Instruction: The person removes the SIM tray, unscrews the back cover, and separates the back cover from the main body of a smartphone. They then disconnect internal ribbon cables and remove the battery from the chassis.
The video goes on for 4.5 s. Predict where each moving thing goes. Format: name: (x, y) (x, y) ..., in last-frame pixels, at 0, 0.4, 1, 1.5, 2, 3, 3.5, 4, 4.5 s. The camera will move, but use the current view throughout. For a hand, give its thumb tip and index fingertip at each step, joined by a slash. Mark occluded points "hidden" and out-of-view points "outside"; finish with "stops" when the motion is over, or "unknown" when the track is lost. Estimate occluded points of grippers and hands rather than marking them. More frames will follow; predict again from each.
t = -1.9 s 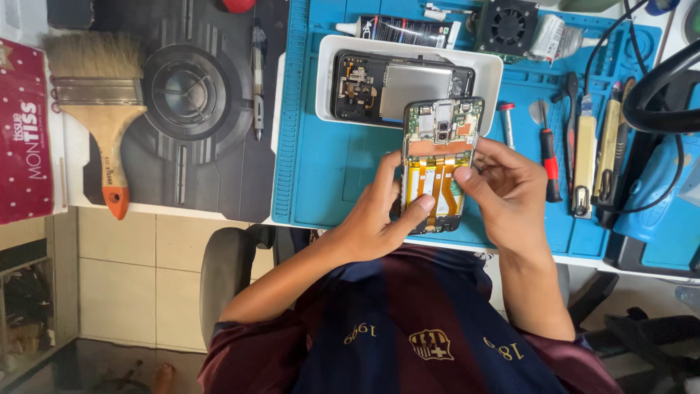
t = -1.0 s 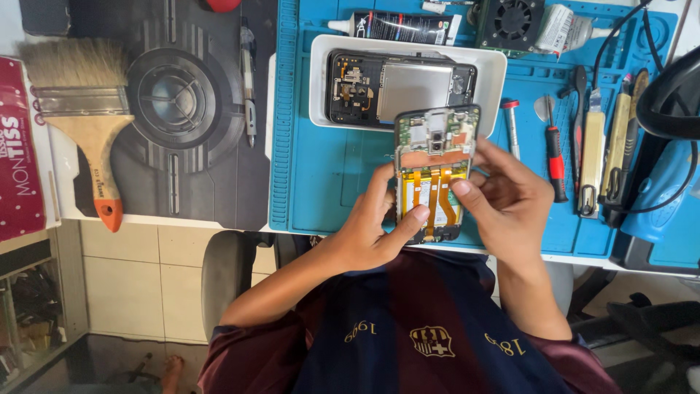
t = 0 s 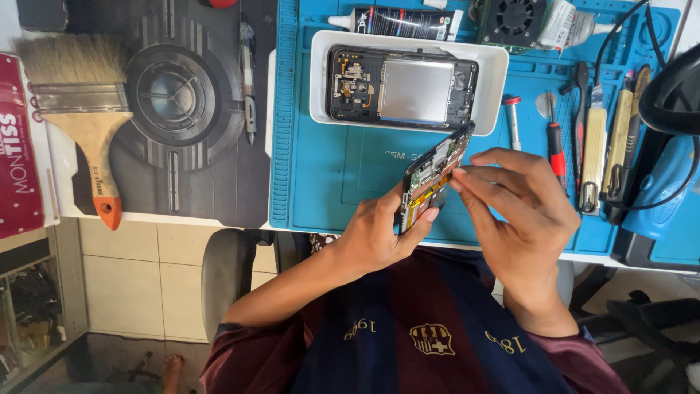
opened smartphone body: (432, 177) (437, 181) (437, 181) (435, 182) (436, 183) (437, 190) stops
left hand: (433, 213)/(410, 177) (436, 218)/(417, 179) (435, 221)/(413, 180) (434, 219)/(416, 181) (433, 223)/(415, 179) (434, 228)/(414, 184) stops
right hand: (459, 183)/(463, 167) (464, 182)/(468, 165) (465, 184)/(470, 166) (458, 182)/(464, 164) (460, 184)/(466, 173) (462, 185)/(478, 144) (463, 192)/(468, 169) stops

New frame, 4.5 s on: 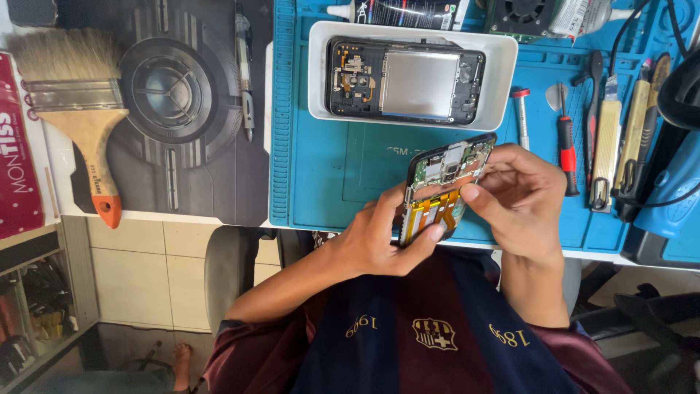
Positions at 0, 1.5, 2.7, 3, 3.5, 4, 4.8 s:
opened smartphone body: (443, 189) (438, 185) (423, 144) stops
left hand: (438, 229)/(424, 174) (420, 241)/(428, 168) (436, 212)/(399, 132) (431, 209)/(400, 134) (433, 205)/(404, 135) (438, 205)/(407, 135) (442, 208)/(407, 136)
right hand: (468, 185)/(472, 166) (464, 179)/(466, 157) (440, 180)/(441, 163) (437, 181)/(440, 164) (446, 176)/(446, 163) (446, 175)/(446, 162) (447, 177)/(450, 168)

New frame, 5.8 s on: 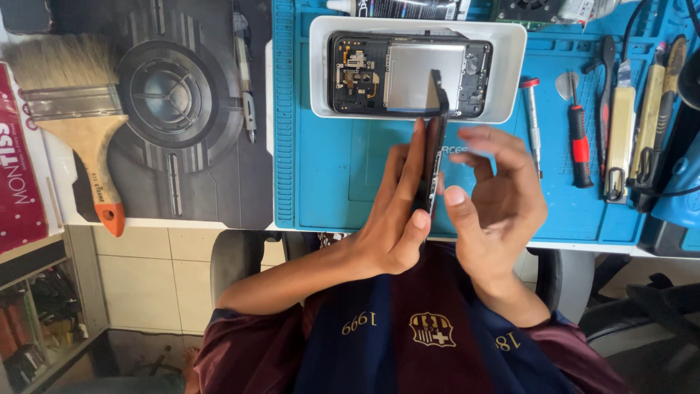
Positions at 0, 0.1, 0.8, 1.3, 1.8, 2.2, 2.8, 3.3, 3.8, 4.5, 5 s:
opened smartphone body: (432, 148) (437, 149) (456, 154) (457, 159) (491, 179) (519, 192) (537, 195) (536, 195) (536, 195) (536, 195) (525, 182)
left hand: (425, 214)/(410, 128) (427, 215)/(413, 130) (446, 226)/(431, 138) (449, 227)/(417, 133) (467, 242)/(410, 128) (469, 246)/(429, 134) (474, 252)/(447, 154) (473, 253)/(445, 154) (474, 252)/(446, 153) (475, 256)/(479, 183) (474, 241)/(442, 145)
right hand: (446, 186)/(479, 137) (444, 190)/(496, 111) (450, 202)/(490, 70) (453, 208)/(478, 94) (483, 232)/(544, 122) (494, 233)/(618, 165) (537, 235)/(635, 168) (654, 164)/(572, 152) (653, 163)/(552, 161) (654, 170)/(592, 160) (647, 215)/(607, 123)

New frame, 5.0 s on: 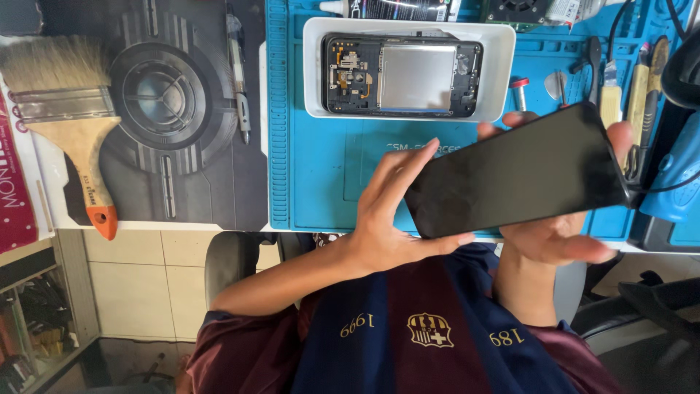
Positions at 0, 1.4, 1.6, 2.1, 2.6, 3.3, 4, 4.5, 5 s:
opened smartphone body: (516, 177) (505, 171) (504, 171) (504, 167) (510, 164) (457, 152) (434, 178) (443, 182) (445, 183)
left hand: (466, 239)/(430, 142) (461, 223)/(426, 153) (462, 227)/(426, 153) (462, 227)/(428, 147) (446, 242)/(467, 161) (451, 243)/(479, 133) (439, 206)/(431, 156) (445, 228)/(433, 169) (445, 227)/(435, 172)
right hand: (639, 208)/(596, 115) (638, 210)/(586, 137) (633, 214)/(590, 131) (570, 228)/(595, 108) (506, 263)/(580, 104) (439, 246)/(545, 133) (466, 206)/(501, 175) (480, 195)/(488, 179) (483, 188)/(487, 167)

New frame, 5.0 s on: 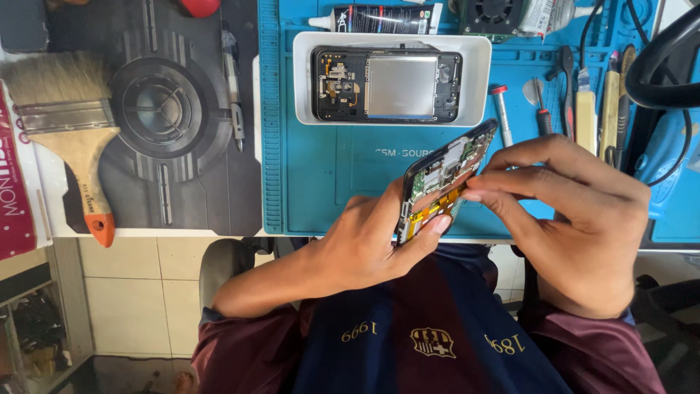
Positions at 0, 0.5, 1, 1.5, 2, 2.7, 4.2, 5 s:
left hand: (443, 227)/(431, 175) (444, 236)/(432, 178) (448, 233)/(434, 173) (446, 231)/(434, 169) (446, 237)/(432, 181) (434, 215)/(441, 156) (435, 211)/(436, 156) (439, 216)/(436, 163)
right hand: (478, 188)/(481, 168) (477, 196)/(494, 178) (469, 226)/(459, 198) (461, 222)/(456, 197) (462, 223)/(466, 196) (462, 199)/(473, 170) (469, 189)/(480, 158) (470, 194)/(486, 171)

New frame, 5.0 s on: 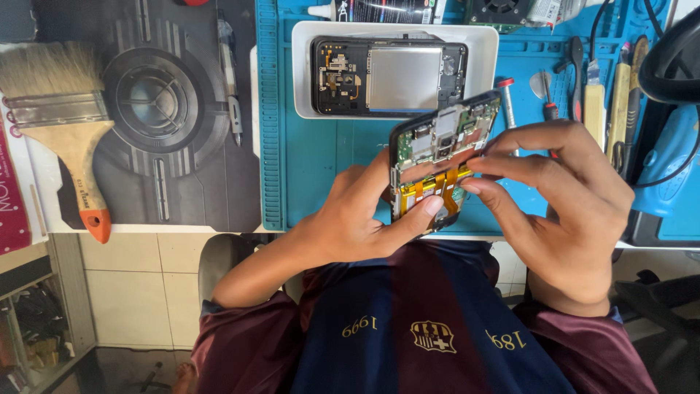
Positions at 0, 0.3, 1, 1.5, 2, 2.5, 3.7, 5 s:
opened smartphone body: (439, 165) (441, 166) (438, 161) (434, 158) (438, 164) (438, 187) (447, 189) (445, 169)
left hand: (434, 203)/(431, 148) (435, 207)/(427, 147) (436, 204)/(427, 150) (434, 201)/(426, 145) (438, 206)/(433, 146) (435, 217)/(445, 154) (436, 228)/(442, 161) (445, 210)/(432, 140)
right hand: (465, 179)/(482, 154) (459, 182)/(478, 161) (461, 186)/(460, 169) (459, 177)/(456, 155) (466, 189)/(462, 162) (486, 192)/(454, 178) (475, 212)/(473, 193) (482, 186)/(470, 166)

